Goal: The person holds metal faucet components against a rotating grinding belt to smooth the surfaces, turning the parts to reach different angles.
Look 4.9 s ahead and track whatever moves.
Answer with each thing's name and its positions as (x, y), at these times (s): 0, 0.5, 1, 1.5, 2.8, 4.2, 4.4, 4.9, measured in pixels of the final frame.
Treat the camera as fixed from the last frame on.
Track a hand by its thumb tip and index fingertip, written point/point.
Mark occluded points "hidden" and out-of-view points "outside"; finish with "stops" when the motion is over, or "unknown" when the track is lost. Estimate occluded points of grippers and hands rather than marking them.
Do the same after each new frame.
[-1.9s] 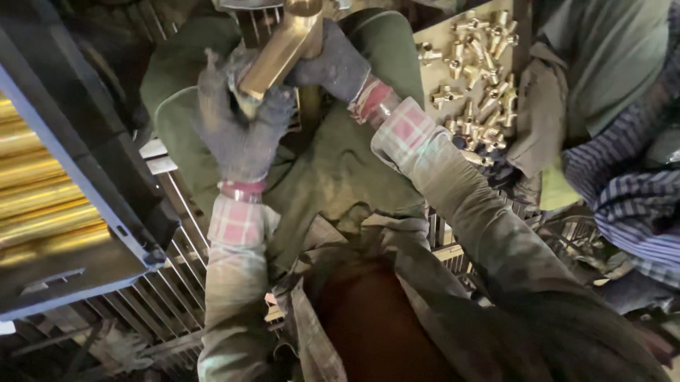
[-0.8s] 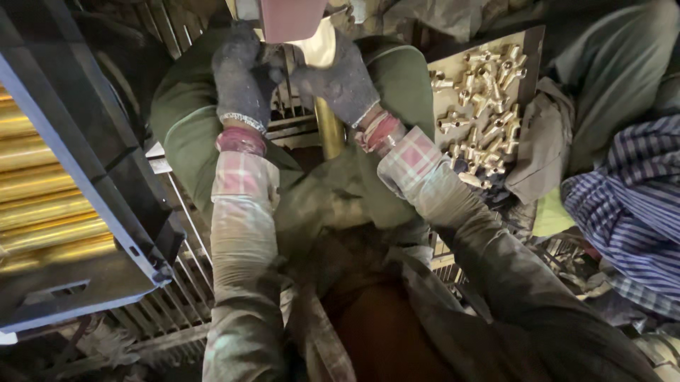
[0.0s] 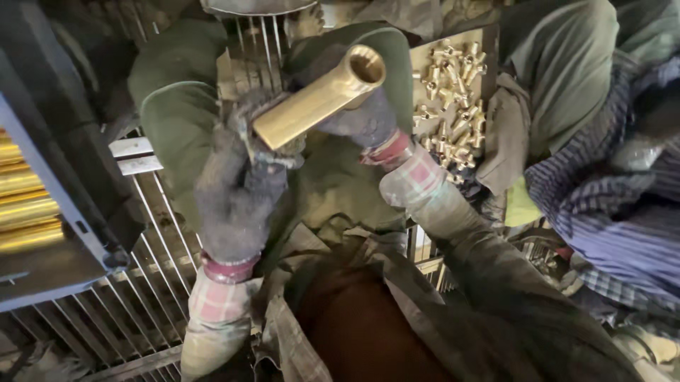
brass faucet body with spout: (335, 90) (321, 30) (322, 32) (319, 47) (308, 43) (301, 57) (304, 57) (319, 147)
small frayed grey rag pad: (271, 133) (264, 55) hidden hidden hidden (227, 74) (220, 61) (254, 100)
left hand: (261, 155)/(262, 114) (252, 46)/(254, 35) (250, 43)/(245, 28) (250, 53)/(252, 45) (227, 66)/(209, 54) (223, 76)/(203, 52) (218, 72)/(206, 53) (257, 139)/(256, 97)
right hand: (326, 118)/(331, 77) (310, 56)/(311, 37) (307, 50)/(313, 14) (300, 58)/(295, 48) (284, 68)/(287, 43) (277, 73)/(284, 61) (278, 76)/(282, 66) (306, 164)/(330, 117)

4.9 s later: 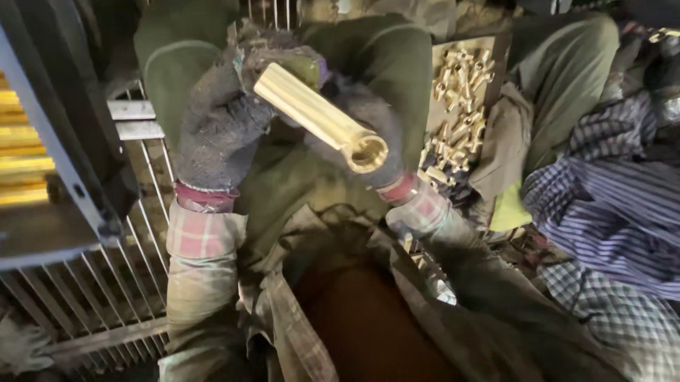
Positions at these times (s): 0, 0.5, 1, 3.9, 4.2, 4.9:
brass faucet body with spout: (335, 127) (348, 116) (334, 44) hidden hidden hidden
small frayed grey rag pad: (278, 64) (262, 104) (254, 68) (304, 105) (310, 102) outside
left hand: (276, 106)/(280, 61) (299, 158)/(270, 87) (315, 90)/(263, 50) outside outside (88, 254)/outside
right hand: (315, 144)/(348, 99) (334, 128)/(338, 89) (321, 95)/(325, 42) (330, 117)/(325, 94) (334, 118)/(328, 93) (240, 203)/(179, 132)

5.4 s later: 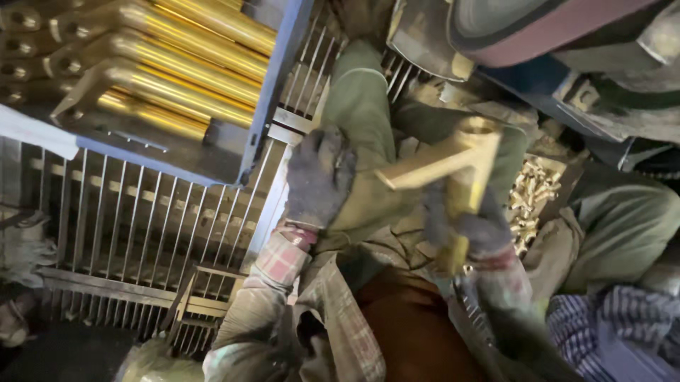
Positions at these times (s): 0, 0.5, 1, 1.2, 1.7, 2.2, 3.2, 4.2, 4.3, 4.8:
brass faucet body with spout: (467, 175) (463, 193) (489, 201) (474, 207) (484, 197) (483, 197) (487, 174) (497, 171) (500, 172) (483, 198)
small frayed grey rag pad: (350, 139) (349, 140) (411, 140) (416, 143) (420, 110) (431, 109) hidden hidden hidden (428, 121)
left hand: (347, 151)/(334, 128) (354, 138)/(341, 116) (409, 175)/(417, 128) (410, 163)/(415, 137) (425, 133)/(430, 114) (437, 124)/(439, 114) (421, 94)/(420, 86) (414, 94)/(403, 88) (421, 96)/(410, 87) (425, 132)/(440, 117)
right hand: (458, 224)/(444, 161) (455, 232)/(438, 183) (480, 219)/(460, 185) (481, 225)/(448, 196) (479, 224)/(458, 191) (454, 230)/(463, 189) (503, 143)/(476, 134) (522, 128)/(485, 129) (526, 132)/(489, 130) (454, 227)/(470, 184)

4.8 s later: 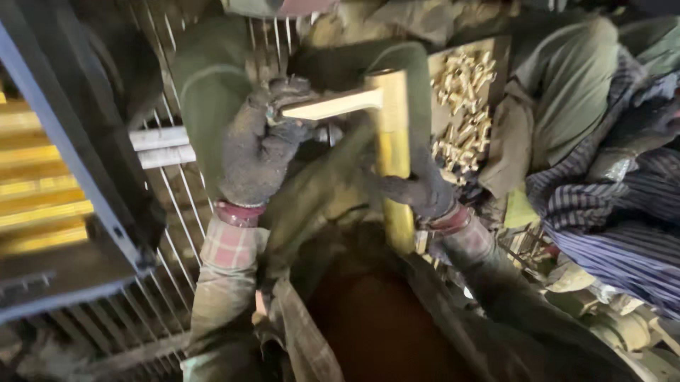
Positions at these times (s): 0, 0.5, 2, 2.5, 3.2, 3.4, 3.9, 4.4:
brass faucet body with spout: (392, 143) (398, 149) (362, 103) (375, 104) (374, 144) (374, 137) (383, 101) (367, 95)
small frayed grey rag pad: (287, 98) (285, 98) (238, 52) (254, 55) (257, 134) (257, 103) (263, 50) (247, 45)
left hand: (290, 113)/(298, 86) (298, 114)/(293, 82) (244, 59)/(241, 45) (256, 64)/(233, 46) (257, 144)/(254, 117) (283, 121)/(266, 91) (272, 50)/(260, 31) (251, 57)/(225, 29)
right hand: (383, 182)/(380, 127) (415, 195)/(383, 137) (367, 63)/(332, 76) (383, 70)/(338, 78) (386, 209)/(361, 132) (387, 200)/(367, 119) (376, 69)/(342, 63) (365, 83)/(329, 68)

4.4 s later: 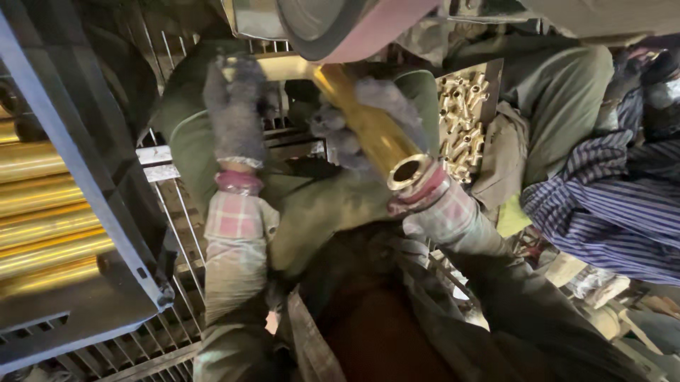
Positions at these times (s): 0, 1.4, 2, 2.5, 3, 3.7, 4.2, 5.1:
brass faucet body with spout: (361, 117) (327, 41) (332, 60) (339, 55) (332, 54) (334, 54) (328, 60) (320, 51)
small frayed grey rag pad: (240, 68) (292, 73) (295, 98) (296, 96) (297, 95) (294, 98) (291, 100) (287, 89)
left hand: (245, 79)/(218, 53) (312, 94)/(299, 79) (307, 102)/(299, 79) (301, 92)/(304, 91) (315, 102)/(286, 65) (306, 100)/(303, 86) (312, 108)/(284, 69) (296, 113)/(281, 83)
right hand: (360, 110)/(323, 92) (356, 38)/(350, 13) (358, 45)/(356, 26) (345, 49)/(348, 36) (357, 38)/(355, 24) (345, 47)/(347, 43) (352, 40)/(349, 23) (343, 51)/(340, 26)

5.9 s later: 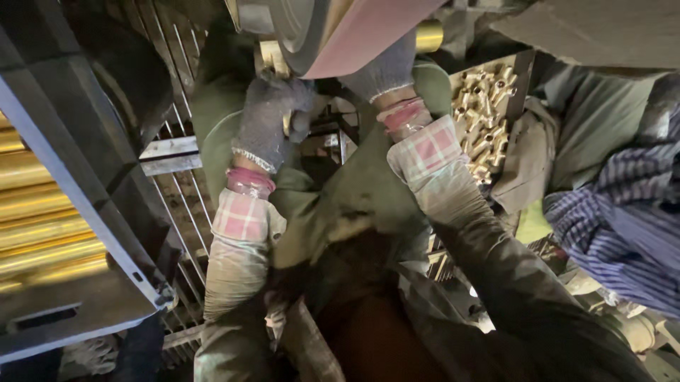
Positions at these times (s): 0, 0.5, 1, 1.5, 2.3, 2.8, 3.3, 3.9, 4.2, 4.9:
brass faucet body with spout: (335, 48) (331, 38) (337, 46) (375, 123) (382, 158) (302, 75) (287, 19) (285, 25) (286, 14) (288, 34)
small frayed grey rag pad: (295, 75) (294, 78) (305, 79) (302, 96) (336, 188) hidden hidden hidden hidden hidden
left hand: (298, 89)/(298, 91) (305, 95)/(290, 55) (309, 96)/(303, 87) (328, 123)/(330, 91) (355, 190)/(343, 154) (280, 88)/(270, 34) (261, 18)/outside (265, 25)/outside (261, 7)/outside (263, 30)/outside
right hand: (341, 42)/(345, 27) (352, 31)/(348, 10) (348, 40)/(347, 26) (366, 171)/(364, 141) (383, 197)/(408, 147) (344, 117)/(345, 96) (329, 88)/(329, 76) (333, 81)/(325, 65) (320, 96)/(323, 67) (335, 77)/(331, 69)

